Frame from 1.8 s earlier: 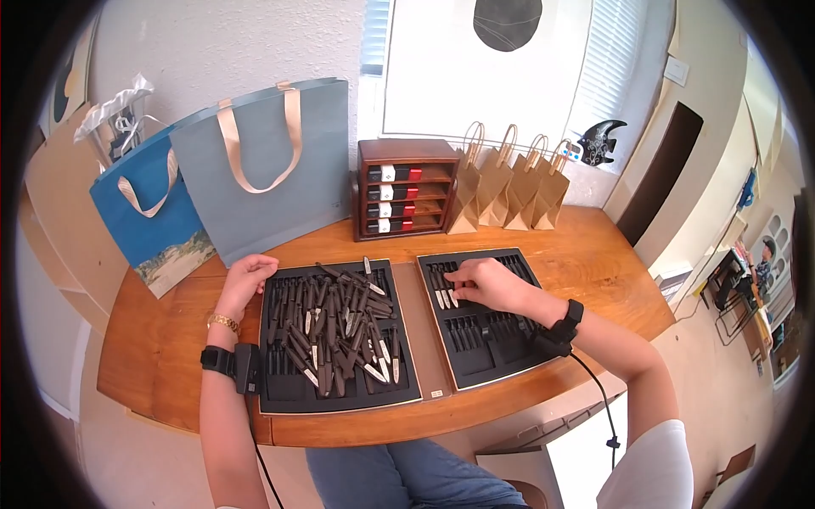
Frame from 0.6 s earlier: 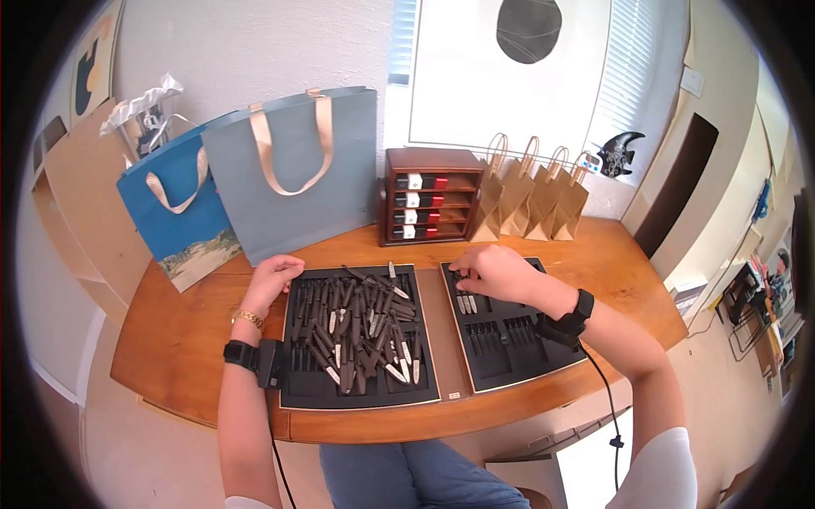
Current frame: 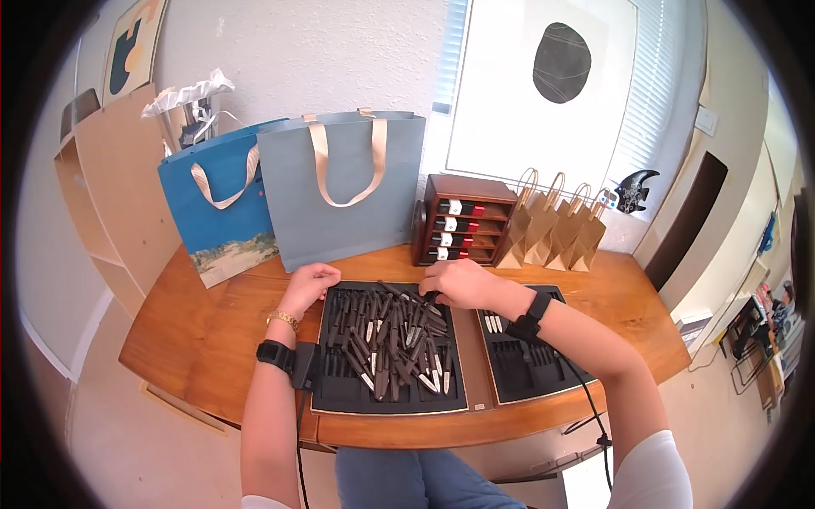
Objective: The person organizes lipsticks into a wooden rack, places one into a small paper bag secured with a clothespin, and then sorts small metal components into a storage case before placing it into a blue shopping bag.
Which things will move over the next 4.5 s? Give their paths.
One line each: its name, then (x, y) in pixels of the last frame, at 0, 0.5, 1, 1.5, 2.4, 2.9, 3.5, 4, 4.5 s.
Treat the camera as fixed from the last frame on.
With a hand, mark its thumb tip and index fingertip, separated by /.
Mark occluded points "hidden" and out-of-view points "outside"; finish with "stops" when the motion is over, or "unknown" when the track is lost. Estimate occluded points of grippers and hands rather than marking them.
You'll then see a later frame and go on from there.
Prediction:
dark metal piece with silver tip: (427, 294) (508, 309) (503, 313) stops
dark metal piece with silver tip: hidden (433, 296) (433, 296) (433, 296) (433, 296) (433, 296) (428, 297) (441, 286) (519, 315)
right hand: (441, 299)/(433, 293) (509, 310)/(504, 299) (504, 314)/(500, 300) (503, 318)/(500, 299) (504, 326)/(498, 299) (507, 325)/(497, 303) (441, 304)/(439, 290) (445, 296)/(444, 280) (519, 309)/(516, 296)

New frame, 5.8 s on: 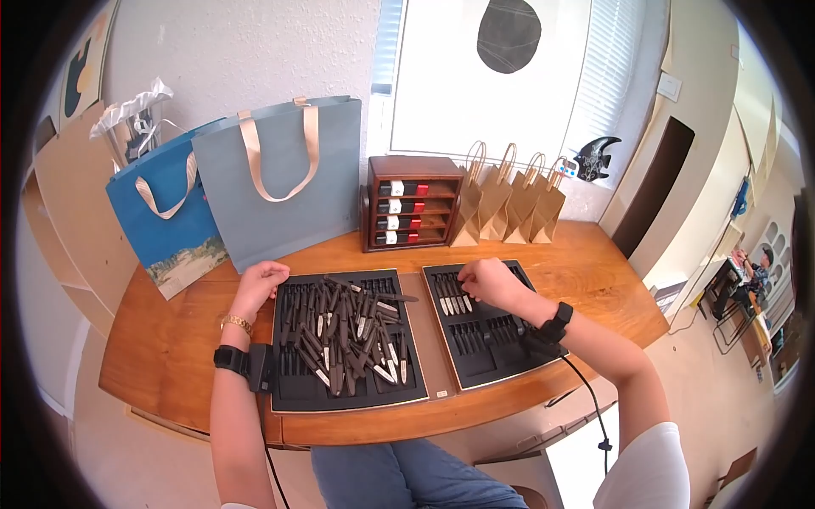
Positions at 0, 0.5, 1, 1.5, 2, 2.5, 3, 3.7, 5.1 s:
dark metal piece with silver tip: (400, 298) (400, 298) (400, 298) (400, 298) (400, 298) (381, 300) (478, 287) (471, 298) hidden
left hand: (285, 272)/(288, 271) (286, 272)/(288, 271) (284, 272)/(287, 271) (287, 282)/(287, 274) (278, 290)/(282, 281) stops
right hand: (467, 290)/(464, 282) (472, 301)/(468, 291) (472, 307)/(472, 293) (470, 311)/(469, 295) (437, 294)/(431, 281) (393, 304)/(388, 294) (477, 285)/(471, 278) (471, 295)/(470, 286) (368, 292)/(364, 284)

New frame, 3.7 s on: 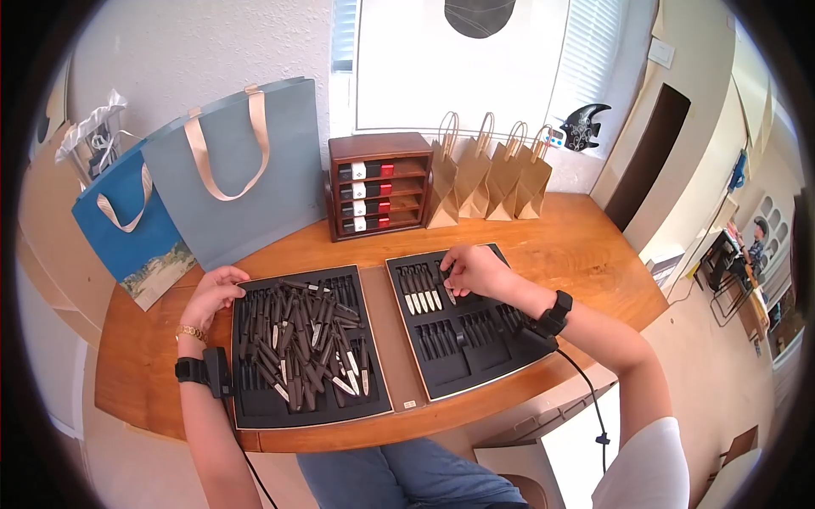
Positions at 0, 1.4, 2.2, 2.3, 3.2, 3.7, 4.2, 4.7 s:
dark metal piece with silver tip: hidden (309, 289) (403, 268) (441, 267) (455, 285) stops
right hand: (448, 283)/(447, 272) (330, 290)/(326, 280) (394, 248)/(400, 250) (428, 246)/(436, 250) (453, 280)/(449, 266) (457, 287)/(447, 273) (457, 293)/(451, 274) (455, 297)/(450, 273)

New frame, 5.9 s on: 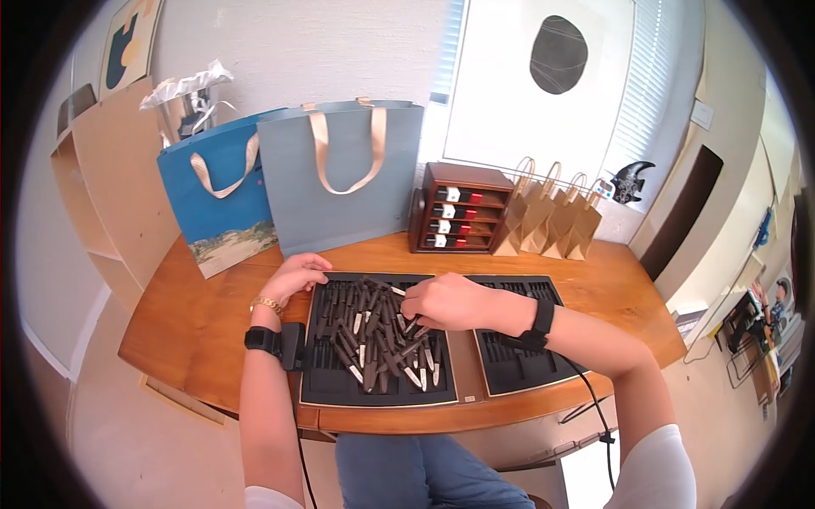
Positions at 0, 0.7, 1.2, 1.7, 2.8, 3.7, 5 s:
dark metal piece with silver tip: (413, 321) (534, 283) (518, 306) stops
dark metal piece with silver tip: hidden (435, 318) (435, 318) (435, 318) (435, 318) (435, 318) (516, 295)
right hand: (424, 319)/(416, 313) (528, 281)/(531, 279) (519, 296)/(522, 298) (521, 299)/(522, 298) (523, 319)/(518, 296) (528, 317)/(517, 305) (523, 293)/(513, 290)

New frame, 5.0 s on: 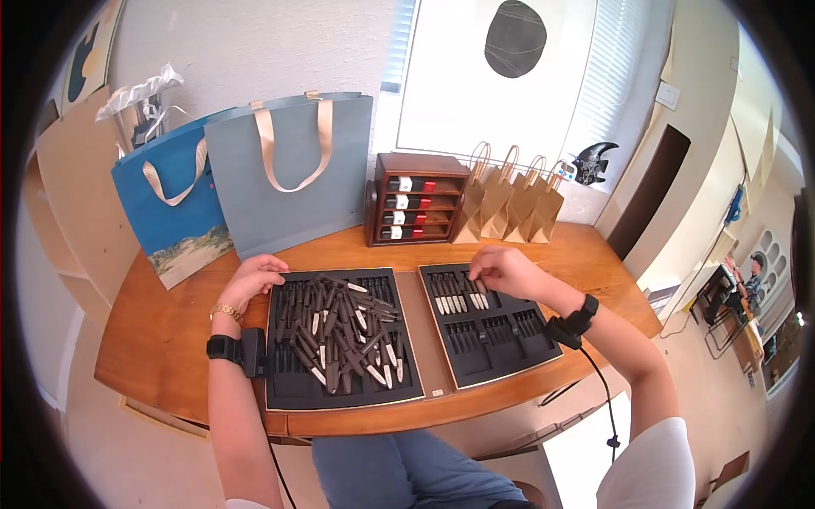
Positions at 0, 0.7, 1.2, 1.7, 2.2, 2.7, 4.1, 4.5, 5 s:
right hand: (484, 281)/(474, 278) (491, 286)/(487, 282) (491, 291)/(485, 279) (489, 294)/(481, 281) (486, 299)/(478, 280) (408, 297)/(396, 286) (488, 289)/(483, 276) (490, 295)/(482, 281) (494, 300)/(488, 287)

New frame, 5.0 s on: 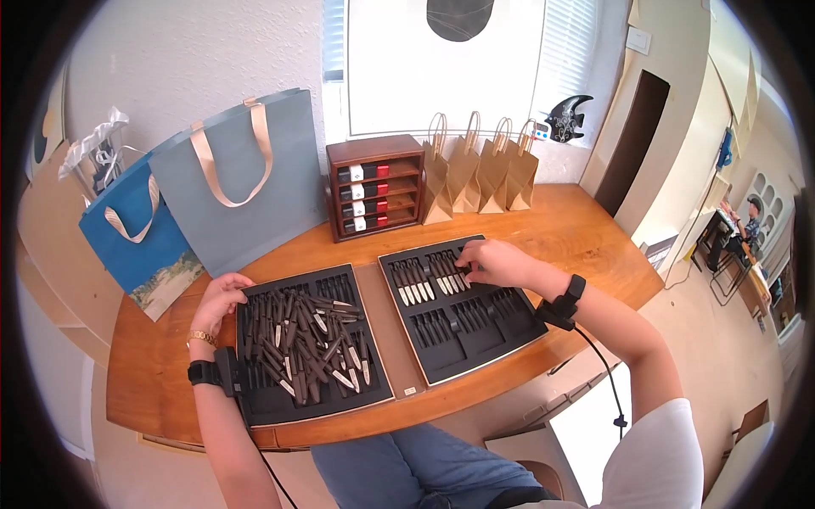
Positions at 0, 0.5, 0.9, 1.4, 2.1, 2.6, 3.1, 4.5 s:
right hand: (471, 281)/(463, 267) (470, 281)/(465, 272) (457, 284)/(457, 273) (447, 292)/(439, 271) (448, 293)/(434, 271) (464, 286)/(436, 276) (469, 296)/(441, 286) (406, 262)/(399, 257)

